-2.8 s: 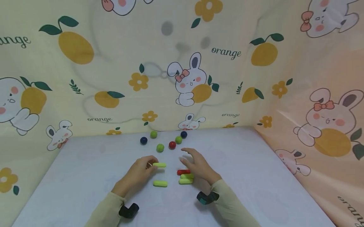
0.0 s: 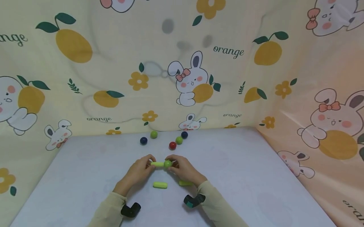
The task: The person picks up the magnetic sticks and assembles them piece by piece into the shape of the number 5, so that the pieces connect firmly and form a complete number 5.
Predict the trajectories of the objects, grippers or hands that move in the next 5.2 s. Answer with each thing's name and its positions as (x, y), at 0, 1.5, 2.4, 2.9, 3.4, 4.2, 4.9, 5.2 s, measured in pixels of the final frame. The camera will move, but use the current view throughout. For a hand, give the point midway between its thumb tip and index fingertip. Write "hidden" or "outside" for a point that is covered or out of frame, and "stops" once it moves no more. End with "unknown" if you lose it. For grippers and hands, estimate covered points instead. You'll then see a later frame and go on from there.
light green magnetic stick: (158, 165) (168, 161) stops
green magnetic ball: (168, 164) (177, 161) stops
dark blue magnetic ball: (143, 141) (143, 141) (143, 141) (143, 141) (143, 142) (145, 153) (151, 161) (152, 162)
left hand: (159, 164) (159, 164) (154, 159) (146, 142) (146, 138) (150, 152) (156, 159) (157, 161)
right hand: (170, 164) (179, 161) stops

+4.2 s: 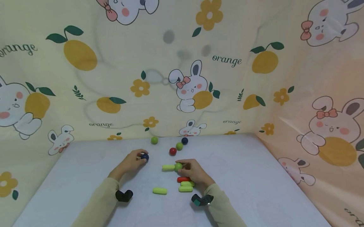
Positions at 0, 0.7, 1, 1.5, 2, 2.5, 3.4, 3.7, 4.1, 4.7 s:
dark blue magnetic ball: (145, 158) (151, 166) (152, 167) (153, 168) (154, 168) (156, 167) (159, 165) stops
left hand: (150, 157) (157, 164) (157, 166) (158, 168) (159, 168) (159, 167) (159, 165) (162, 163) (170, 165) (179, 172)

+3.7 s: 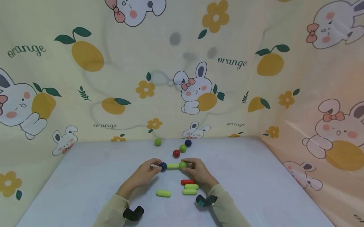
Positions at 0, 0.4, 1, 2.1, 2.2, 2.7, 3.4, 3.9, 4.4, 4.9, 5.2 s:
red magnetic stick: (188, 182) (188, 182) (188, 182) (185, 184) (183, 183) (164, 171) (158, 178) (160, 178) stops
left hand: (166, 165) (174, 167) (183, 174) (188, 180) (186, 179) (168, 169) (161, 177) (164, 176) stops

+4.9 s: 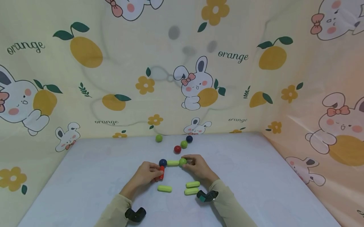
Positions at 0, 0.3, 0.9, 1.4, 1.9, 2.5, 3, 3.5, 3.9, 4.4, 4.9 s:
green magnetic ball: (184, 144) (184, 144) (184, 144) (184, 144) (184, 144) (184, 144) (183, 144) (185, 146) (180, 147) (169, 169) (164, 181)
left hand: (165, 171) (166, 171) (163, 168) (164, 165) stops
right hand: (185, 162) (185, 162) (185, 162) (185, 162) (187, 159) (191, 146) (187, 144) (187, 145) (181, 147) (170, 170) (165, 182)

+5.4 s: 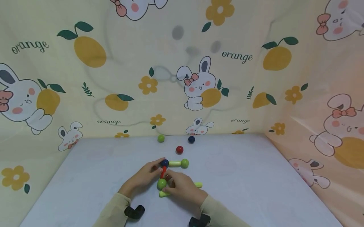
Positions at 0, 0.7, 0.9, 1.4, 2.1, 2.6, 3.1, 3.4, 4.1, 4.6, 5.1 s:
light green magnetic stick: (197, 185) (197, 185) (197, 185) (197, 185) (197, 185) (197, 185) (197, 185) (195, 185) (184, 182) (179, 181) (176, 183)
left hand: (167, 164) (167, 166) (167, 167) (169, 172) stops
right hand: (166, 185) (178, 167) (187, 160) (189, 163) (190, 160) (193, 165) (198, 181) (200, 184) (190, 182) (185, 181) (182, 183)

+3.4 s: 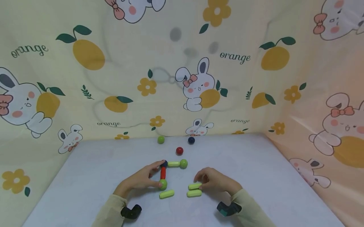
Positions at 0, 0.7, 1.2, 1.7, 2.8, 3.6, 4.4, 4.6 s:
light green magnetic stick: (195, 186) (184, 183) (179, 181) (176, 184) stops
right hand: (200, 184) (189, 183) (185, 182) (182, 184) (180, 184) (180, 183) (187, 169) (188, 168)

